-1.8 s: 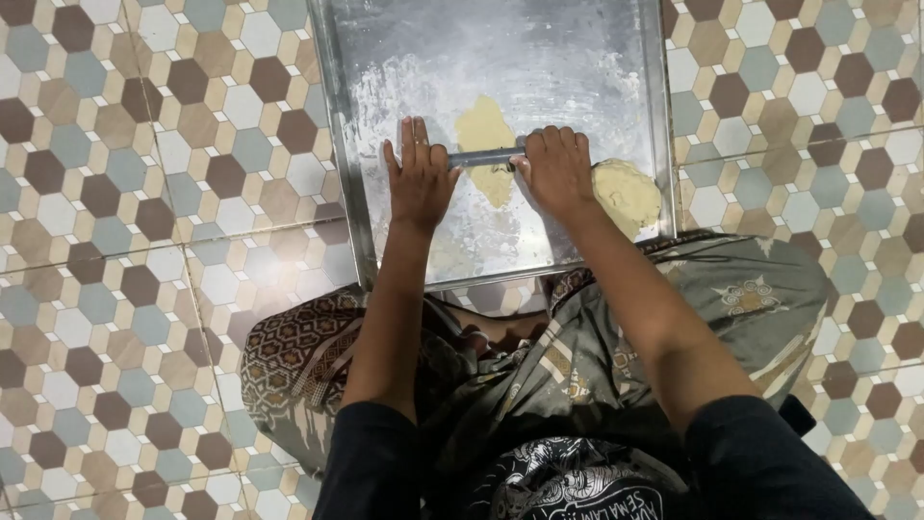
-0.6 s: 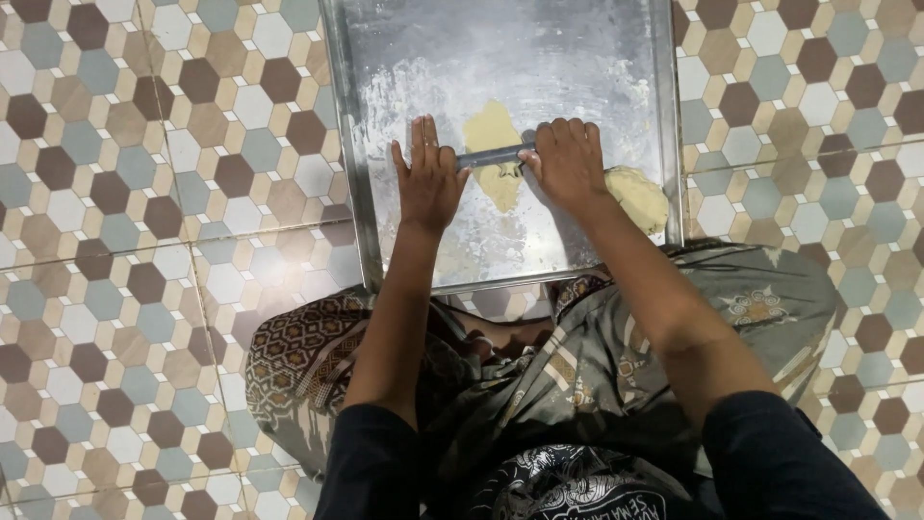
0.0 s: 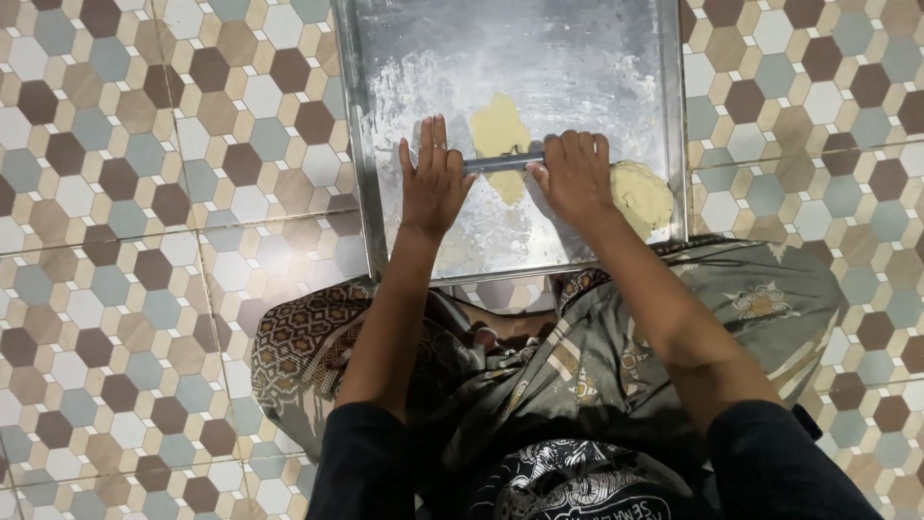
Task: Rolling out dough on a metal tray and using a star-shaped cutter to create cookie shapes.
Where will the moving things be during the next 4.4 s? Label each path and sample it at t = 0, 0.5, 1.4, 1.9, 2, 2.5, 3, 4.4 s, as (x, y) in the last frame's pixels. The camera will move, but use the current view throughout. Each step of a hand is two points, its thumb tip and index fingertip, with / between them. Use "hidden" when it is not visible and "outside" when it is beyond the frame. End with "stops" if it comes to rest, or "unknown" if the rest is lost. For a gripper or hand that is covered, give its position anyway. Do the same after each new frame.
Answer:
gray pipe rolling pin: (502, 163) (335, 123) (374, 113) (384, 112) (384, 113) (386, 111) (366, 108) (322, 116)
star-shaped metal cookie cutter: (515, 157) (515, 157) (515, 163) (514, 164) (514, 165) (514, 163) (454, 213) (424, 247)
left hand: (474, 173)/(451, 164) (369, 210)/(357, 189) (397, 181)/(397, 189) (401, 179)/(400, 191) (401, 179)/(401, 192) (404, 179)/(401, 188) (389, 175)/(387, 176) (348, 163)/(363, 174)
right hand: (529, 166)/(550, 147) (524, 182)/(532, 145) (522, 175)/(528, 157) (522, 176)/(529, 159) (522, 175)/(528, 158) (525, 174)/(529, 156) (469, 228)/(474, 208) (436, 260)/(440, 246)

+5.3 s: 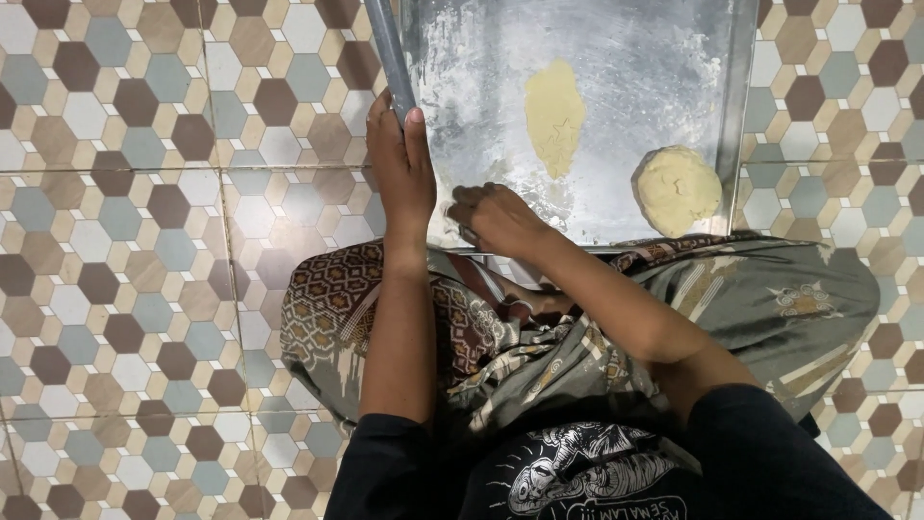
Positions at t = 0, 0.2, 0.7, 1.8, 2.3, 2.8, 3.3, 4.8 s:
gray pipe rolling pin: (391, 58) (394, 60) (392, 59) (427, 67) (575, 261) (570, 258) (560, 266) (561, 260)
star-shaped metal cookie cutter: (465, 227) (468, 229) (470, 213) (536, 127) stops
left hand: (414, 112)/(417, 109) (415, 114)/(420, 115) (413, 119)/(420, 138) (441, 127)/(429, 116) (553, 278)/(532, 261) (523, 152)/(513, 107) (525, 150)/(514, 122) (502, 135)/(506, 131)
right hand: (474, 231)/(452, 211) (475, 230)/(460, 211) (479, 227)/(480, 206) (620, 131)/(625, 97) (618, 259)/(618, 242) (614, 267)/(610, 263) (587, 274)/(578, 262) (588, 269)/(578, 254)

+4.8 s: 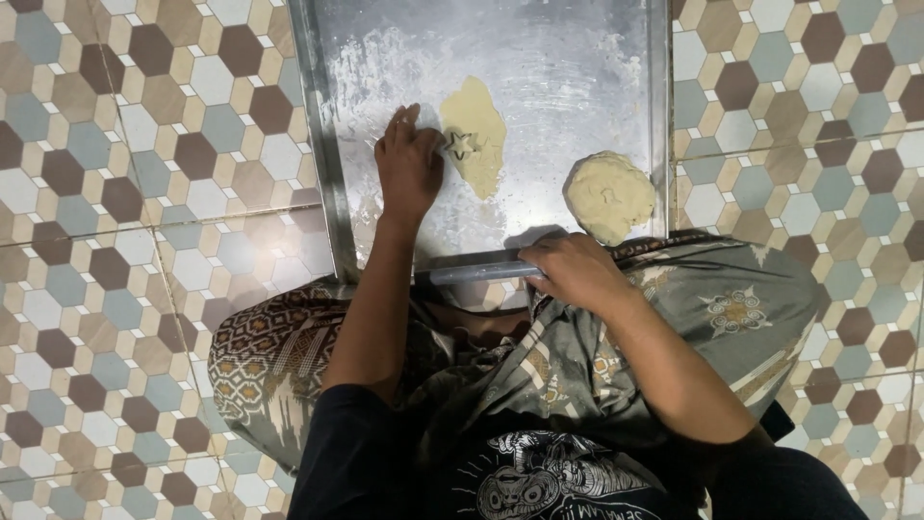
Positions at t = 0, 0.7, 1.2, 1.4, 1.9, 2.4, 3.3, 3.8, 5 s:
gray pipe rolling pin: (505, 269) (508, 269) (508, 268) (508, 269) (502, 266) (484, 227) (456, 149) stops
left hand: (438, 150)/(442, 146) (444, 151)/(442, 148) (448, 152)/(444, 146) (437, 156)/(437, 143) (446, 150)/(443, 124) (443, 217)/(425, 229) (407, 126)/(403, 159) stops
right hand: (532, 276)/(523, 261) (526, 278)/(524, 265) (530, 275)/(526, 264) (532, 275)/(525, 261) (529, 274)/(520, 255) (522, 229)/(516, 213) (502, 99)/(513, 120) (505, 101)/(512, 117) (516, 107)/(517, 110)

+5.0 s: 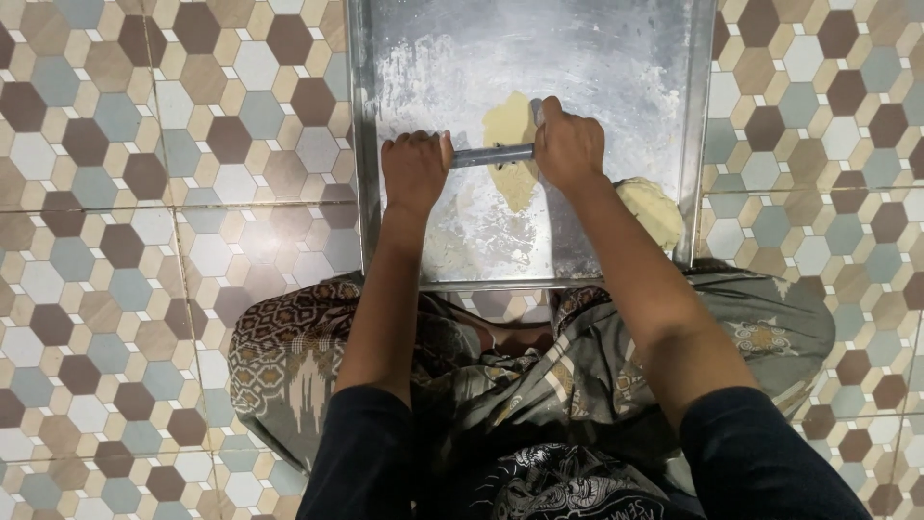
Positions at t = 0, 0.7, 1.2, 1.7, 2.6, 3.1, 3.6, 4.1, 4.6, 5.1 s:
left hand: (443, 132)/(432, 158) (441, 127)/(428, 158) (452, 135)/(440, 148) (456, 145)/(441, 156) (443, 114)/(428, 148) (453, 138)/(439, 151) (455, 148)/(441, 157) (453, 128)/(438, 151) (449, 120)/(437, 149) (463, 151)/(444, 157)
right hand: (550, 121)/(550, 124) (547, 116)/(546, 114) (549, 117)/(548, 117) (548, 122)/(548, 125) (552, 108)/(551, 106) (545, 121)/(554, 118) (542, 130)/(552, 130) (550, 111)/(553, 119) (553, 111)/(553, 119) (538, 138)/(554, 136)

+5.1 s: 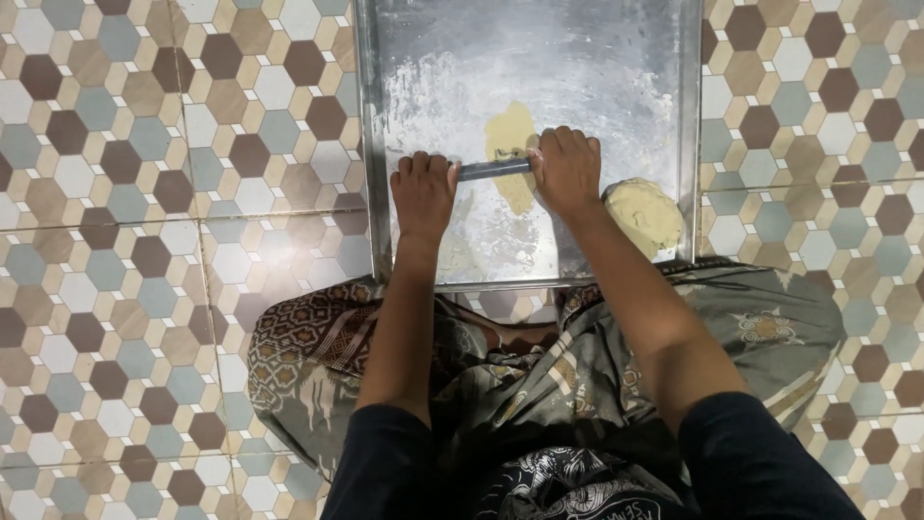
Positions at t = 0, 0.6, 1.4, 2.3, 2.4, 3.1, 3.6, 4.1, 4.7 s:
gray pipe rolling pin: (494, 168) (491, 160) (488, 147) (567, 229) (618, 177) (427, 164) (415, 150) stops
left hand: (458, 163)/(441, 170) (453, 153)/(438, 163) (442, 127)/(431, 162) (479, 245)/(463, 223) (465, 229)/(450, 209) (436, 185)/(421, 190) (413, 178)/(400, 171) (417, 180)/(405, 177) (420, 181)/(408, 178)
right hand: (528, 148)/(544, 146) (529, 122)/(542, 133) (525, 103)/(541, 138) (605, 269)/(617, 254) (619, 241)/(626, 239) (507, 219)/(516, 193) (515, 170)/(509, 142) (512, 165)/(508, 144) (516, 162)/(513, 138)

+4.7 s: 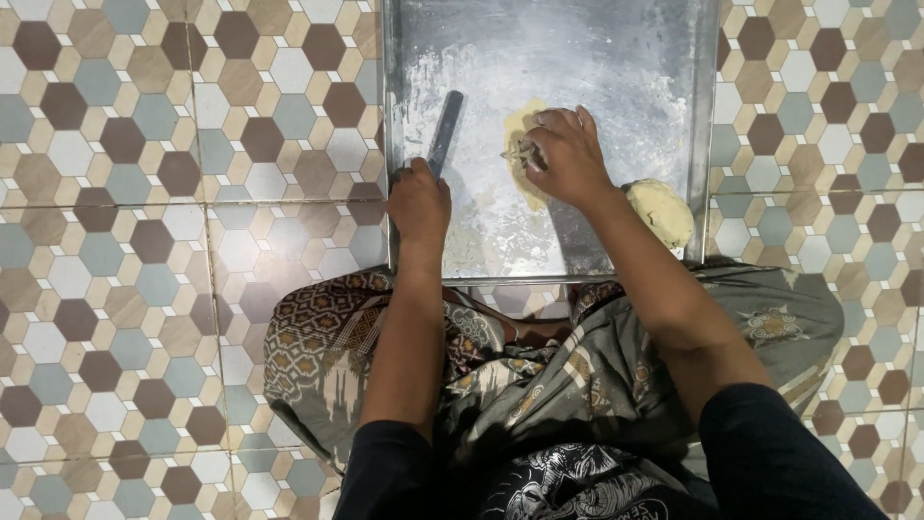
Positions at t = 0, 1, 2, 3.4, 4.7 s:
star-shaped metal cookie cutter: (518, 153) (602, 178) (535, 149) (533, 150) (544, 156)
left hand: (435, 182)/(423, 178) (447, 222)/(425, 212) (450, 201)/(435, 197) (456, 200)/(442, 195) (428, 203)/(408, 202)
right hand: (533, 167)/(530, 143) (605, 189)/(613, 169) (545, 160)/(545, 141) (552, 165)/(550, 151) (610, 213)/(609, 204)

